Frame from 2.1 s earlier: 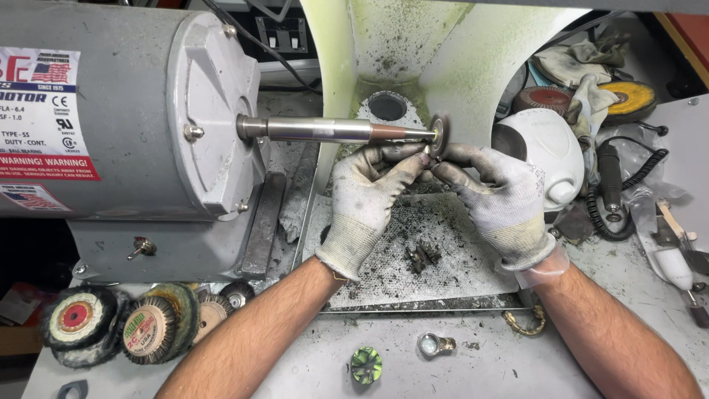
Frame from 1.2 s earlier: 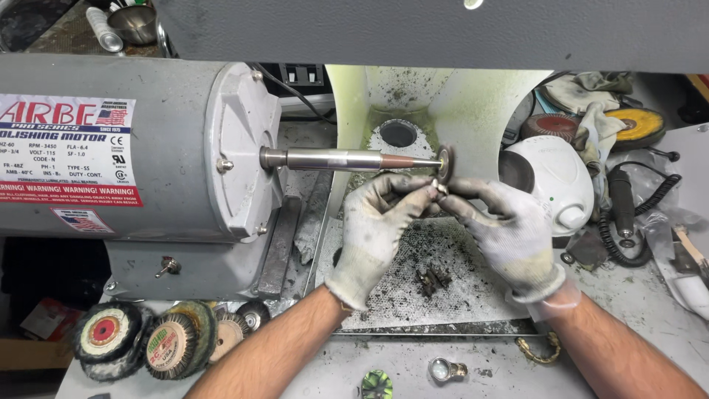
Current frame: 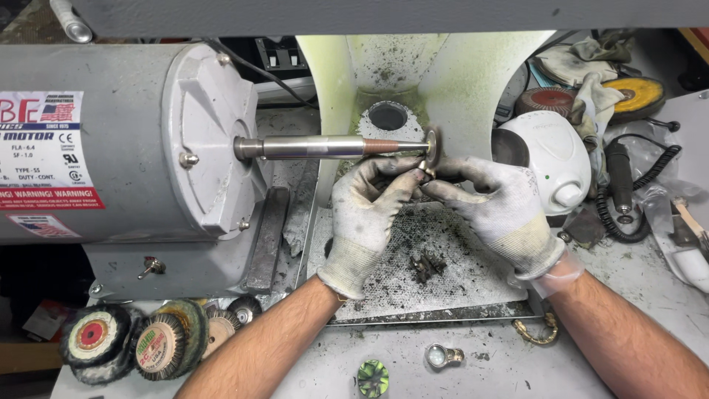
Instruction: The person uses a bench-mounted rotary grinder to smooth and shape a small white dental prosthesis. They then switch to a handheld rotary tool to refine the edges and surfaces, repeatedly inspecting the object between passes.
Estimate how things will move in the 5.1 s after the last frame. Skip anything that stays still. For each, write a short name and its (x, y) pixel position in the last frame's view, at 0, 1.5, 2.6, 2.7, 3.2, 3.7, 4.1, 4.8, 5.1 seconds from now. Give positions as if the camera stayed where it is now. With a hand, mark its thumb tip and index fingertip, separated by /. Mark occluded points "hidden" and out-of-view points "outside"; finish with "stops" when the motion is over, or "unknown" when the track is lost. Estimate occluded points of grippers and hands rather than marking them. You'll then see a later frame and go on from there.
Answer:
small shiny dental prosthesis (row of teeth): (427, 170) (437, 177) (431, 169) (432, 165) (449, 182) (416, 231) (354, 384) outside outside
left hand: (422, 171)/(412, 160) (434, 188)/(428, 180) (414, 170)/(419, 155) (416, 166)/(424, 155) (427, 191)/(430, 176) (382, 234)/(392, 221) (371, 227)/(387, 219) (370, 211)/(380, 209) (360, 215)/(367, 219)
right hand: (425, 183)/(428, 169) (438, 188)/(435, 173) (445, 173)/(440, 156) (447, 168)/(443, 153) (456, 198)/(460, 173) (427, 241)/(428, 216) outside/(339, 362) outside/(258, 388) outside/(255, 395)

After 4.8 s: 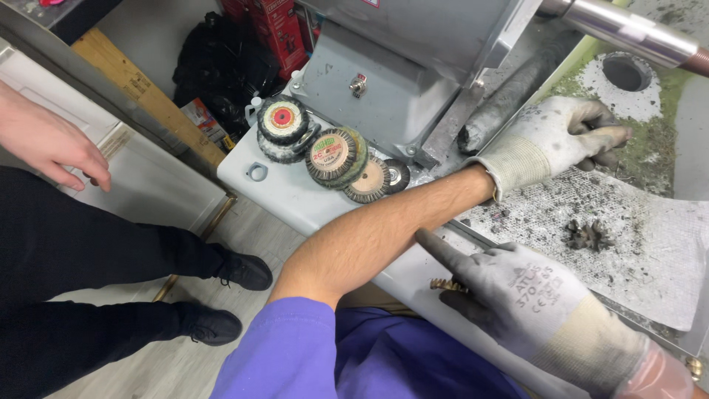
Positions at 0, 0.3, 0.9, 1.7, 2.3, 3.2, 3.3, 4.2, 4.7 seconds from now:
small shiny dental prosthesis (row of teeth): (448, 285) (455, 283) (505, 288) (705, 140) outside outside outside outside outside
left hand: (627, 134)/(622, 143) (607, 134)/(604, 145) (574, 156)/(625, 134) (706, 146)/(695, 124) outside outside outside outside outside
right hand: (446, 297)/(421, 226) (447, 299)/(430, 225) (513, 311)/(487, 251) (692, 153)/outside outside outside outside outside outside

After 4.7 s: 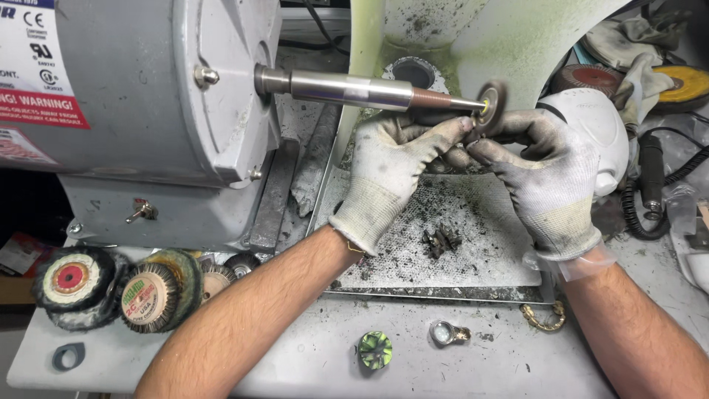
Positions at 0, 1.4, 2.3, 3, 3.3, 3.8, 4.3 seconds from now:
left hand: (466, 122)/(466, 114) (459, 145)/(458, 128) (466, 130)/(466, 120) (462, 129)/(470, 119) (466, 131)/(472, 122) (464, 133)/(468, 121) (463, 132)/(456, 108)
right hand: (476, 141)/(488, 125) (483, 132)/(506, 128) (497, 126)/(505, 109) (492, 125)/(500, 112) (497, 125)/(504, 111) (496, 126)/(504, 112) (491, 129)/(498, 113)

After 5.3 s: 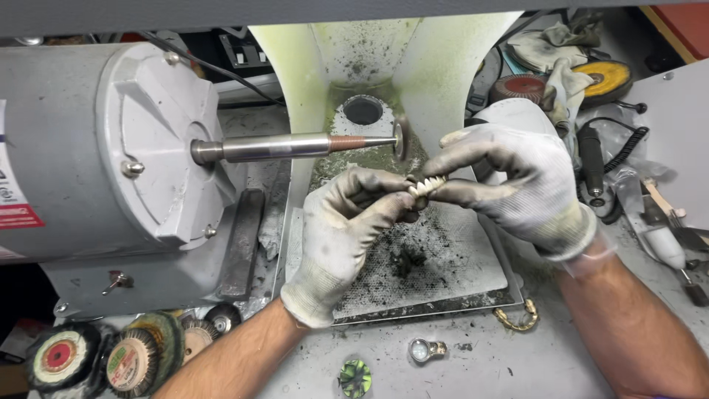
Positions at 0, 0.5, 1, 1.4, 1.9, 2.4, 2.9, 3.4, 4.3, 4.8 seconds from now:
small shiny dental prosthesis (row of teeth): (427, 185) (414, 180) (405, 156) (401, 156) (403, 158) (401, 156) (412, 180) (404, 158) stops
left hand: (406, 198)/(400, 186) (393, 187)/(389, 172) (391, 161)/(386, 145) (386, 159)/(388, 146) (385, 162)/(389, 149) (386, 158)/(390, 145) (393, 188)/(388, 174) (385, 166)/(390, 153) (386, 163)/(390, 148) (388, 160)/(395, 153)
right hand: (433, 190)/(435, 163) (417, 185)/(422, 167) (413, 159)/(417, 145) (410, 160)/(412, 147) (410, 162)/(416, 149) (409, 160)/(412, 148) (421, 186)/(419, 164) (411, 160)/(418, 152) stops

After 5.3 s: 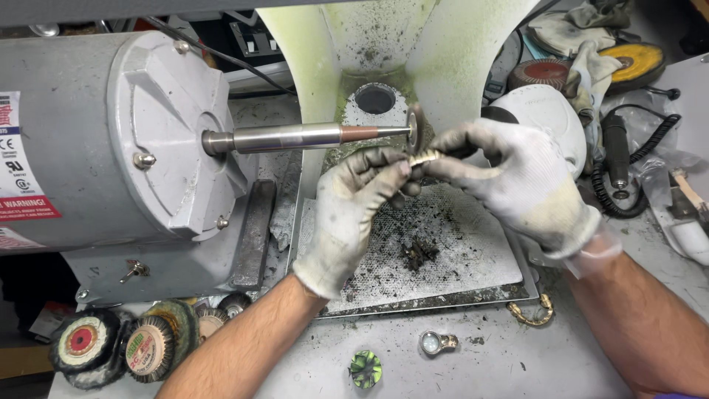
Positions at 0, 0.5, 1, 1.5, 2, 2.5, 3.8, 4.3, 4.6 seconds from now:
small shiny dental prosthesis (row of teeth): (423, 158) (424, 172) (402, 152) (410, 152) (410, 151) (408, 150) (410, 164) stops
left hand: (402, 170)/(403, 158) (406, 181)/(396, 166) (400, 159)/(402, 146) (397, 155)/(399, 139) (397, 154)/(403, 138) (396, 147)/(400, 134) (403, 173)/(390, 157) (402, 173)/(395, 158) (402, 169)/(395, 154)
right hand: (427, 162)/(429, 156) (430, 182)/(429, 161) (417, 161)/(425, 155) (419, 158)/(425, 151) (416, 159)/(425, 150) (415, 158)/(422, 153) (421, 171)/(432, 151) (419, 169)/(430, 151) (421, 164)/(432, 148)

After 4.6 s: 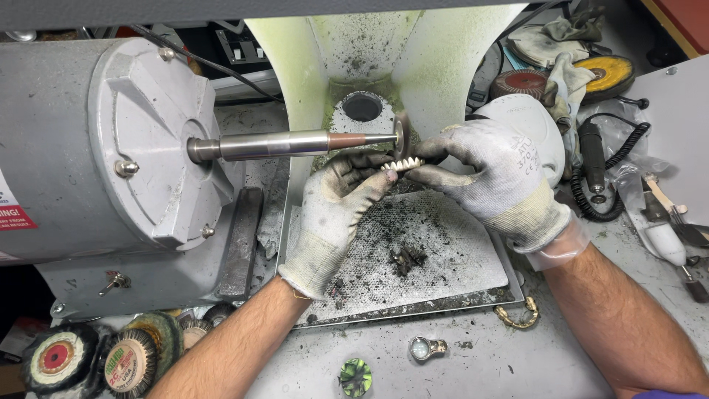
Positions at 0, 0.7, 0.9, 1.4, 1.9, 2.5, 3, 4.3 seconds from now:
small shiny dental prosthesis (row of teeth): (401, 165) (405, 153) (406, 155) (399, 172) (406, 158) (410, 152) (408, 175) (407, 153)
left hand: (392, 175)/(385, 160) (392, 159)/(394, 142) (387, 165)/(390, 156) (390, 182)/(376, 163) (397, 160)/(395, 156) (400, 153)/(402, 147) (397, 187)/(383, 170) (395, 156)/(399, 140)
right hand: (411, 170)/(421, 154) (412, 155)/(418, 143) (413, 160)/(417, 148) (413, 181)/(416, 161) (415, 165)/(420, 155) (420, 160)/(418, 144) (418, 184)/(417, 162) (413, 159)/(421, 151)

